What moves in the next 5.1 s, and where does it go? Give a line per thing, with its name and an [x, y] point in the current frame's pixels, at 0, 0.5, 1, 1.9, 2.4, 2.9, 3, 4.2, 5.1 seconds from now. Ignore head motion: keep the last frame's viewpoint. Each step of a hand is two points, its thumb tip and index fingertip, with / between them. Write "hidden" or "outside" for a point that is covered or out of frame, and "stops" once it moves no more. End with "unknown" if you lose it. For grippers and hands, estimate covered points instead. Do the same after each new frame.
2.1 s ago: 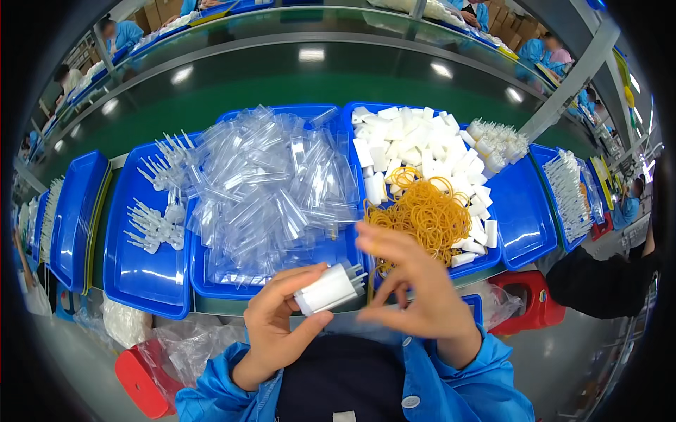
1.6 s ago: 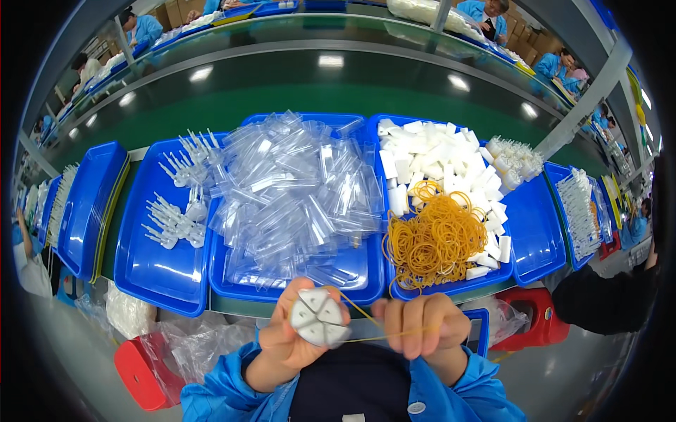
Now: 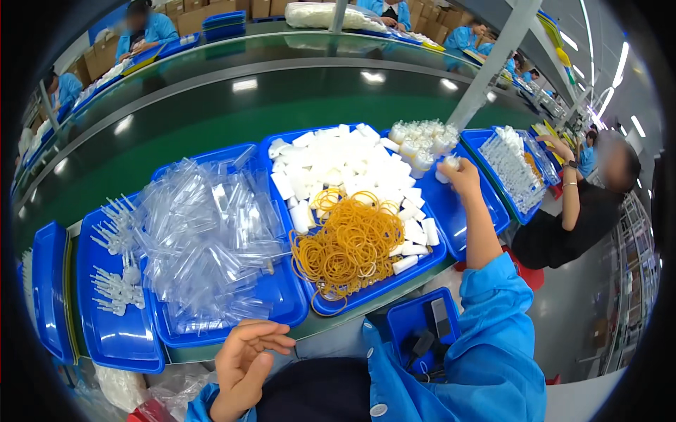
white pronged plastic holder: [112, 305] [112, 305] [107, 300] [244, 328] [254, 329] [270, 333] [275, 340] [273, 325] [267, 329]
white wedge piece: hidden hidden hidden [338, 277] [305, 312] [299, 329] [294, 338] stops
white wedge piece: hidden hidden hidden hidden hidden hidden hidden [353, 271] [312, 310]
left hand: [269, 353]/[270, 323] [118, 311]/[109, 312] [113, 312]/[100, 309] [258, 350]/[230, 313] [268, 349]/[241, 315] [284, 355]/[259, 318] [288, 357]/[266, 320] [280, 348]/[258, 316] [279, 350]/[256, 321]
right hand: [442, 167]/[451, 166] [459, 163]/[464, 152] [407, 173]/[407, 161] [345, 286]/[343, 272] [314, 321]/[306, 304] [307, 337]/[295, 324] [302, 346]/[292, 334] [362, 277]/[365, 260] [326, 309]/[321, 304]

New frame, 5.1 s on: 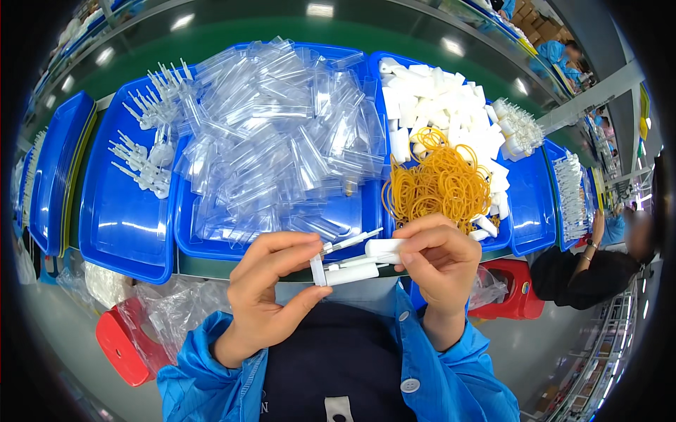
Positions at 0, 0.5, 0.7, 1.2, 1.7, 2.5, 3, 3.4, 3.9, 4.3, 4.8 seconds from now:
white pronged plastic holder: [340, 260] [352, 269] [351, 267] [356, 275] [357, 266] [349, 263] [355, 271] [342, 268] [346, 270] [341, 270] [347, 264]
white wedge piece: [352, 274] [367, 281] [368, 275] [365, 275] [362, 276] [358, 276] hidden hidden hidden hidden hidden
white wedge piece: [387, 250] [372, 259] [365, 259] hidden hidden hidden hidden hidden hidden hidden hidden
white wedge piece: hidden hidden hidden hidden [497, 205] [395, 256] [370, 268] hidden hidden hidden hidden
white wedge piece: hidden hidden hidden hidden hidden hidden hidden hidden [475, 227] [499, 206] [436, 227]
left hand: [330, 287]/[318, 245] [340, 293]/[334, 250] [340, 291]/[334, 249] [346, 292]/[345, 251] [339, 295]/[334, 252] [334, 289]/[335, 254] [342, 292]/[347, 256] [327, 293]/[320, 254] [334, 302]/[320, 251] [326, 298]/[314, 250] [332, 292]/[322, 245]
right hand: [403, 254]/[402, 246] [396, 268]/[386, 249] [384, 276]/[379, 254] [375, 281]/[378, 269] [498, 211]/[508, 206] [412, 252]/[415, 241] [383, 274]/[383, 257] [468, 234]/[478, 219] [484, 231]/[489, 226] [502, 216]/[508, 212] [444, 240]/[450, 228]

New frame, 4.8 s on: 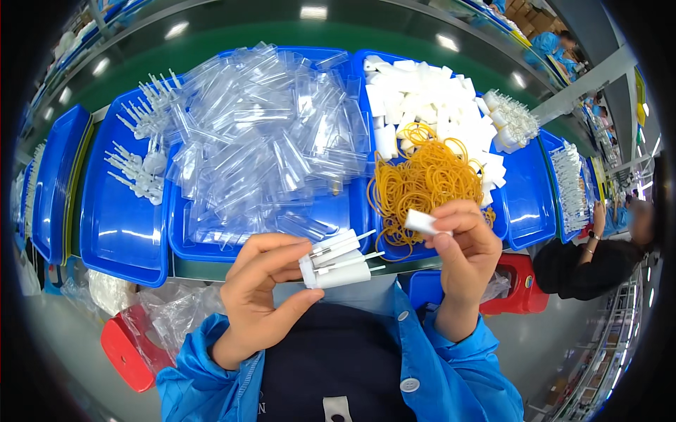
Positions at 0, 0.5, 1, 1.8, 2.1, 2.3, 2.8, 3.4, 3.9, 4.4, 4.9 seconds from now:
white pronged plastic holder: [334, 263] [331, 257] [343, 263] [345, 271] [344, 269] [340, 268] [338, 267] [335, 266] [340, 271] [338, 270] [310, 278]
white wedge piece: [425, 223] [395, 243] [360, 258] hidden hidden hidden hidden hidden hidden hidden hidden
white wedge piece: hidden hidden hidden [469, 230] [475, 232] [475, 230] [415, 252] [380, 261] [355, 266] hidden hidden
left hand: [320, 291]/[307, 244] [316, 282]/[305, 240] [332, 288]/[326, 246] [324, 300]/[319, 257] [330, 299]/[320, 246] [326, 296]/[315, 248] [324, 295]/[313, 248] [321, 290]/[311, 245] [327, 298]/[323, 250] [325, 305]/[314, 257] [313, 311]/[297, 253]
right hand: [434, 235]/[439, 223] [405, 254]/[403, 233] [375, 274]/[374, 256] [479, 230]/[481, 224] [478, 237]/[488, 233] [477, 239]/[489, 232] [425, 267]/[429, 252] [394, 270]/[396, 258] [370, 283]/[371, 270] [348, 272]/[360, 241] [346, 230]/[357, 196]

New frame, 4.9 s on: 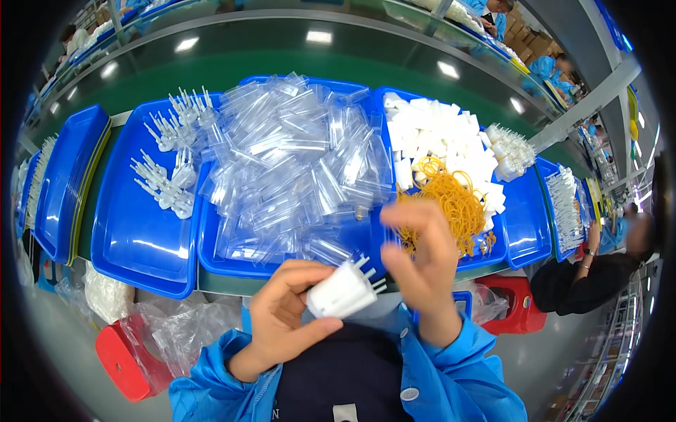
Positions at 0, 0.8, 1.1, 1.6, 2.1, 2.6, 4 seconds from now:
white pronged plastic holder: [341, 292] [337, 281] [336, 280] [335, 278] [335, 276] [334, 275] [320, 261]
clear plastic sleeve: hidden [427, 252] [416, 260] [402, 264] [384, 277] [378, 276] hidden
left hand: [342, 322]/[330, 270] [329, 307]/[331, 280] [328, 307]/[329, 278] [328, 306]/[327, 274] [329, 303]/[328, 272] [332, 303]/[333, 280] [324, 291]/[298, 255]
right hand: [374, 250]/[386, 221] [450, 238]/[433, 238] [445, 241]/[432, 235] [421, 255]/[424, 246] [399, 270]/[407, 262] [396, 268]/[406, 265] [331, 283]/[358, 226]

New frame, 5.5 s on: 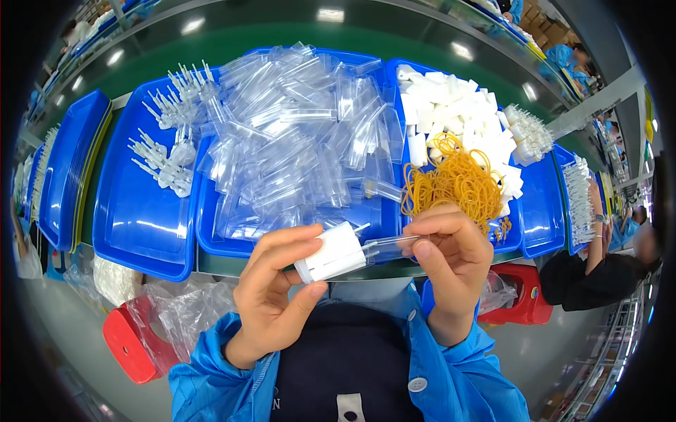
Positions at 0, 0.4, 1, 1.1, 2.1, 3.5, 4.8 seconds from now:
white pronged plastic holder: [331, 254] [330, 250] [346, 255] [349, 256] [331, 246] [336, 257] [335, 256]
clear plastic sleeve: [391, 248] [387, 248] [389, 236] [388, 235] hidden hidden hidden
clear plastic sleeve: hidden hidden hidden hidden hidden [394, 240] [377, 247]
left hand: [324, 283]/[318, 242] [326, 280]/[328, 246] [341, 286]/[343, 250] [342, 284]/[344, 249] [336, 277]/[307, 229] [331, 287]/[323, 244] [331, 285]/[339, 256]
right hand: [415, 245]/[414, 229] [409, 248]/[411, 230] [368, 268]/[411, 198] [356, 273]/[409, 198] [357, 243]/[388, 198] [413, 247]/[412, 223] [391, 253]/[395, 236]

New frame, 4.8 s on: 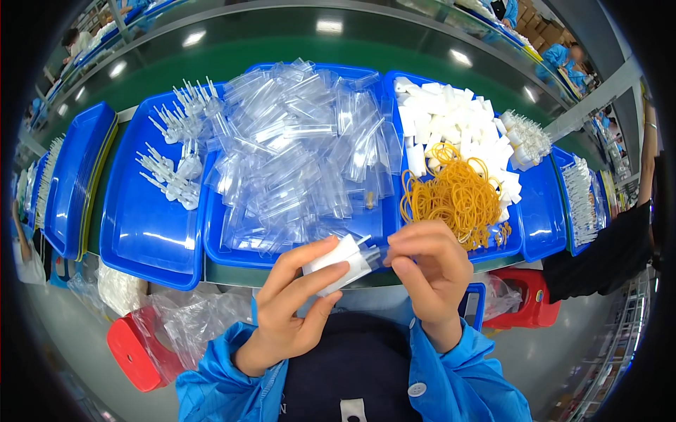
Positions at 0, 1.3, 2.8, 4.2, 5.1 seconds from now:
white pronged plastic holder: [338, 265] [346, 259] [315, 254] [325, 261] [326, 256]
clear plastic sleeve: [378, 255] [382, 236] hidden hidden hidden
clear plastic sleeve: hidden hidden [372, 237] [394, 246] [378, 251]
left hand: [334, 292]/[342, 264] [343, 285]/[338, 250] [314, 278]/[301, 238] [326, 285]/[316, 246] [325, 282]/[331, 256]
right hand: [391, 261]/[395, 244] [344, 280]/[396, 209] [395, 227]/[397, 225] [409, 243]/[407, 227] [394, 254]/[395, 239]

